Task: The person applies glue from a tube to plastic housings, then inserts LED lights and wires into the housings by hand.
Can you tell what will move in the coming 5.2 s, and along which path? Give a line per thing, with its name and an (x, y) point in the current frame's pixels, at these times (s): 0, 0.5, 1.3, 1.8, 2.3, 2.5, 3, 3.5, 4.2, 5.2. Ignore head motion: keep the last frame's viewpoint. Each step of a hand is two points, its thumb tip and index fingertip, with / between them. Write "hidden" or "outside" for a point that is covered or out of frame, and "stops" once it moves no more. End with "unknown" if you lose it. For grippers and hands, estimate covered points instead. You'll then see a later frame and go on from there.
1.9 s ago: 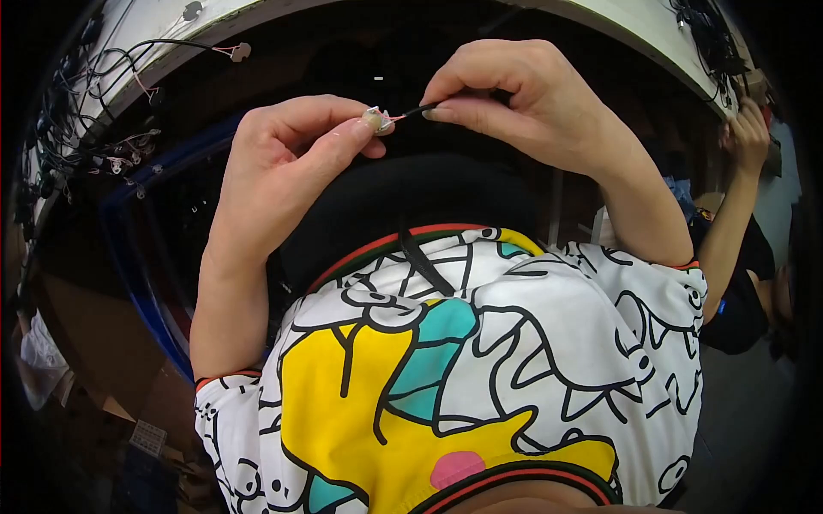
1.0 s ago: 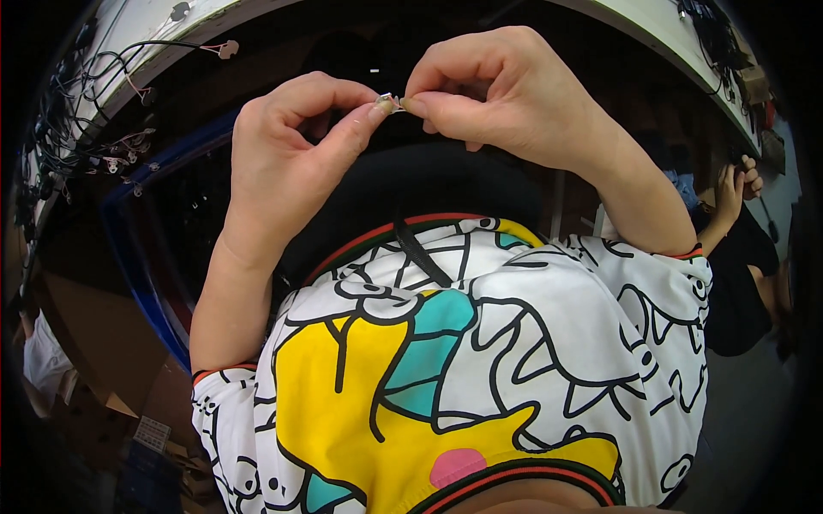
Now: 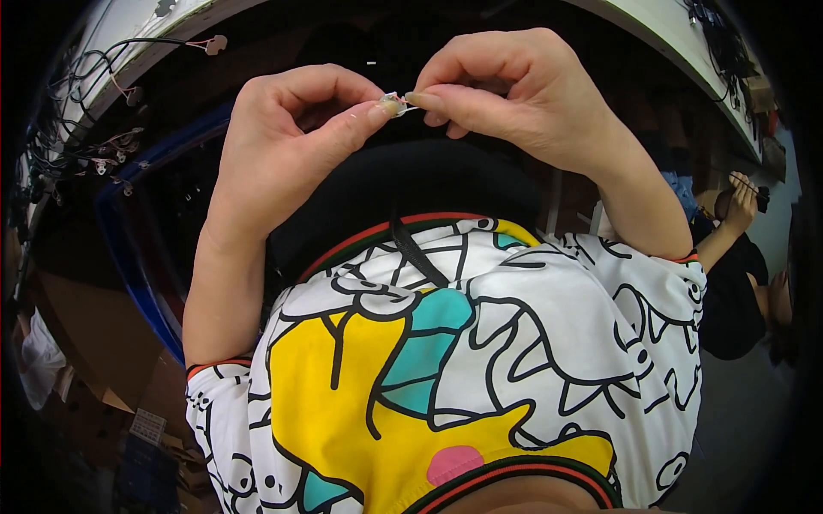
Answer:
black gooseneck lamp with wired LED: (401, 105) (408, 101) (407, 91) (398, 57) (395, 36) (434, 44) (283, 36) (221, 97) (302, 111) (314, 122)
white glue tube: hidden hidden hidden hidden hidden hidden hidden outside (440, 144) (402, 185)
left hand: (387, 111)/(385, 107) (392, 110)/(394, 104) (394, 100)/(397, 102) (378, 59)/(391, 64) (360, 38)/(376, 44) (433, 157)/(407, 41) (356, 33)/(341, 17) (291, 88)/(264, 84) (361, 138)/(338, 111) (356, 157)/(345, 124)
right hand: (431, 101)/(428, 102) (436, 83)/(424, 90) (435, 88)/(430, 68) (428, 85)/(424, 70) (431, 56)/(417, 38) outside (396, 121)/(377, 111) unknown

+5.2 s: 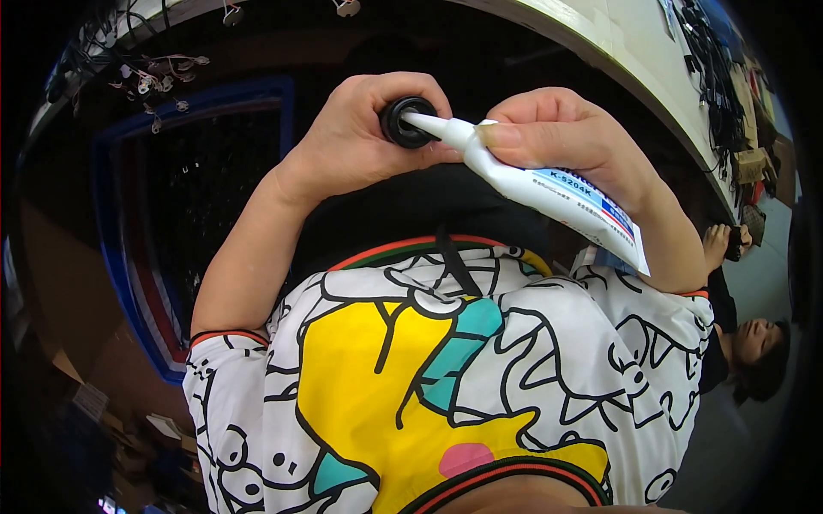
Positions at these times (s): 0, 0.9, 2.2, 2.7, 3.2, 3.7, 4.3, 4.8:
black gooseneck lamp with wired LED: (408, 122) (444, 65) outside (403, 4) (361, 28) (389, 39) (379, 55) (394, 69)
white glue tube: (553, 193) (606, 87) outside stops
left hand: (435, 164)/(439, 133) (499, 100)/(490, 41) outside (536, 14)/outside (532, 36)/outside (485, 66)/outside (450, 78)/outside (435, 65)/(465, 27)
right hand: (504, 147)/(476, 165) (604, 64)/(584, 59) (399, 148)/(371, 107) (388, 138)/(389, 139) (379, 146)/(377, 142) (384, 132)/(380, 117) (429, 118)/(425, 106) (449, 115)/(450, 107)

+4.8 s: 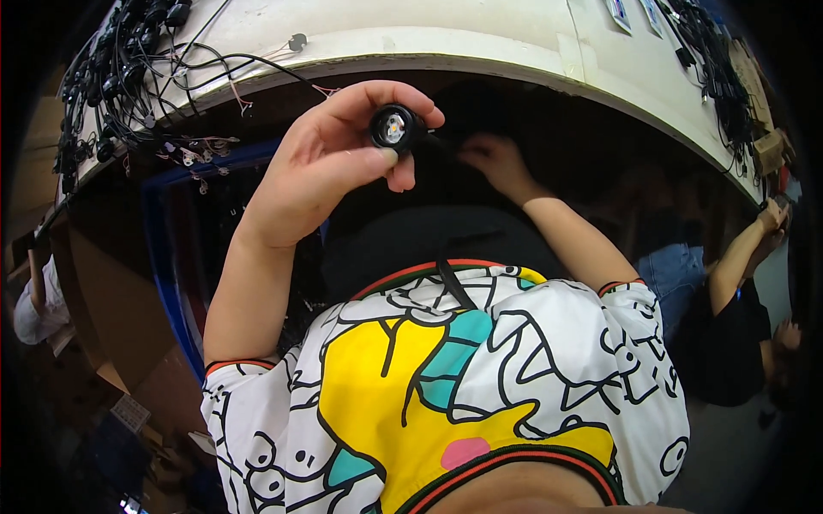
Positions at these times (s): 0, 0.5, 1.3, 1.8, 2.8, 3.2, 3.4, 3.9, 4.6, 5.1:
black gooseneck lamp with wired LED: (395, 130) (403, 145) (388, 99) (383, 148) (369, 64) (384, 59) (392, 84) (386, 62) (376, 90) (382, 93)
clear round lens: hidden hidden hidden hidden outside (385, 30) (393, 61) (389, 57) (377, 84) (384, 85)
left hand: (391, 153)/(420, 105) (399, 149)/(428, 129) (402, 124)/(415, 74) (395, 175)/(399, 133) (357, 86)/(391, 64) (380, 80)/(404, 61) (402, 90)/(407, 83) (391, 65)/(404, 53) (377, 108)/(396, 79) (375, 109)/(398, 80)
right hand: (462, 158)/(462, 150) (459, 157)/(459, 151) (480, 179)/(477, 161) outside outside (408, 36)/(395, 21) (428, 63)/(391, 35) outside outside outside

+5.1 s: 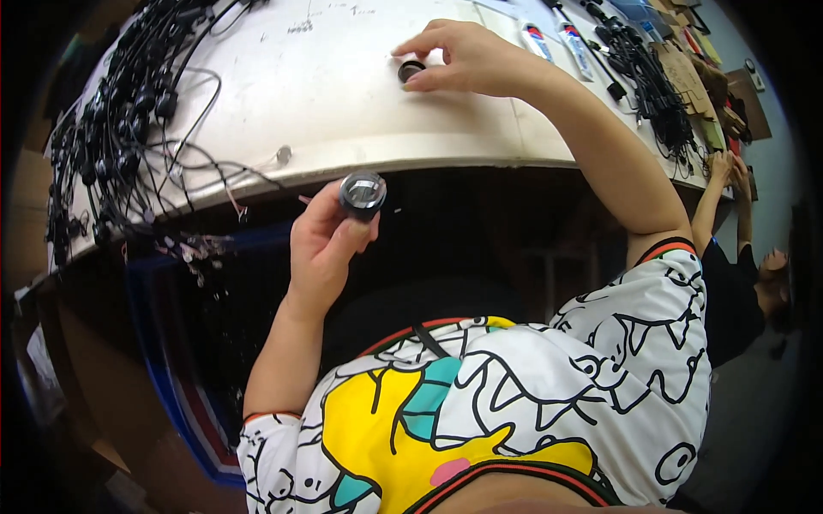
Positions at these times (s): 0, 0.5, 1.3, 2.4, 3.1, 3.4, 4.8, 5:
black gooseneck lamp with wired LED: (363, 199) (411, 202) (467, 210) (326, 155) (478, 178) (651, 57) hidden hidden
clear round lens: (364, 191) (419, 187) hidden hidden hidden hidden hidden hidden
black ring cap: (411, 72) (421, 191) (476, 200) (344, 142) (431, 96) hidden hidden hidden
pile of clear lenses: outside outside outside outside outside outside outside (363, 1)
left hand: (360, 216)/(373, 184) (410, 215)/(414, 195) (461, 227)/(461, 196) (351, 180)/(374, 152) (445, 125)/(450, 85) (431, 109)/(419, 79) outside outside
right hand: (412, 74)/(404, 46) (441, 204)/(415, 170) (508, 233)/(495, 182) (426, 217)/(415, 201) (498, 234)/(486, 237) (656, 76)/(661, 72) outside outside

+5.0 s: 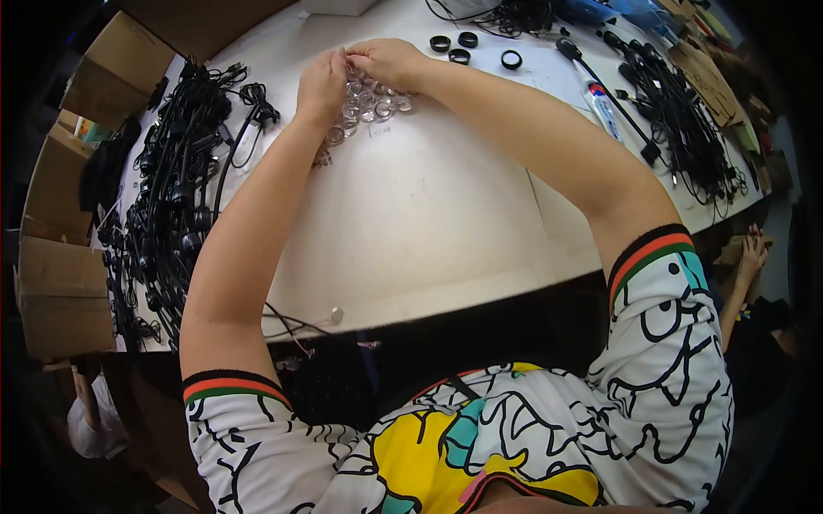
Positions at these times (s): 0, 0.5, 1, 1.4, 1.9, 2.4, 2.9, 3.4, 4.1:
pile of clear lenses: (364, 104) (386, 123) stops
black gooseneck lamp with wired LED: hidden hidden hidden hidden (147, 212) (78, 244) (255, 392) (341, 385) (252, 385)
left hand: (343, 50)/(347, 58) (243, 69)/(262, 67) (150, 205)/(149, 203) (122, 208)/(129, 203) (155, 186)/(157, 195) (58, 231)/(70, 218) (223, 419)/(227, 399) (254, 426)/(284, 370) (234, 471)/(215, 420)
right hand: (349, 62)/(347, 58) (387, 43)/(400, 39) (365, 212)/(357, 208) (377, 209)/(366, 207) (371, 211)/(360, 208) (374, 208)/(363, 204) (367, 406)/(312, 401) (436, 384)/(437, 380) (456, 345)/(448, 333)

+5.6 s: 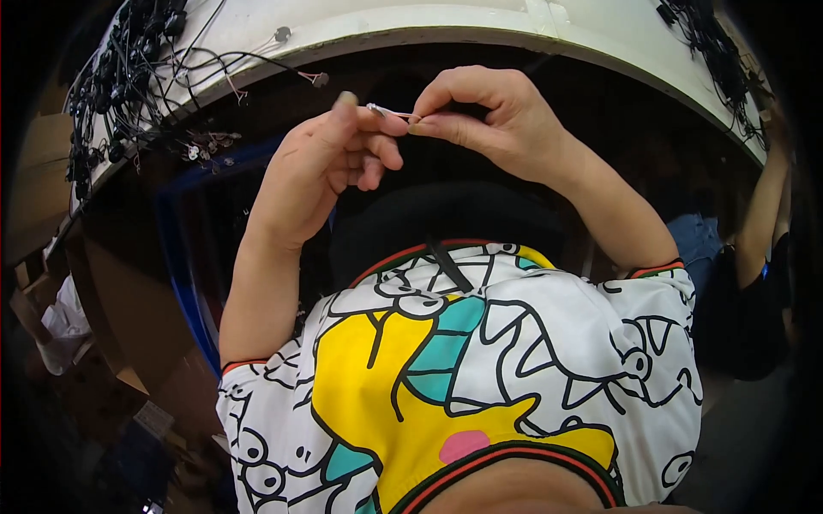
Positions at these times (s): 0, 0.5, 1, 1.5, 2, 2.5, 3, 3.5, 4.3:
black gooseneck lamp with wired LED: (392, 113) (410, 150) (402, 152) (396, 154) (400, 159) (404, 158) (414, 117) (403, 101) (390, 130)
left hand: (338, 93)/(391, 119) (369, 122)/(397, 138) (380, 153)/(397, 139) (382, 160)/(381, 152) (387, 163)/(383, 160) (394, 167)/(397, 163) (386, 115)/(404, 121) (393, 111)/(397, 113) (372, 137)/(385, 131)
right hand: (428, 128)/(425, 120) (443, 146)/(456, 138) (456, 150)/(462, 140) (418, 159)/(425, 161) (423, 161)/(432, 166) (422, 149)/(427, 154) (440, 118)/(428, 116) (443, 119)/(439, 107) (403, 133)/(397, 125)

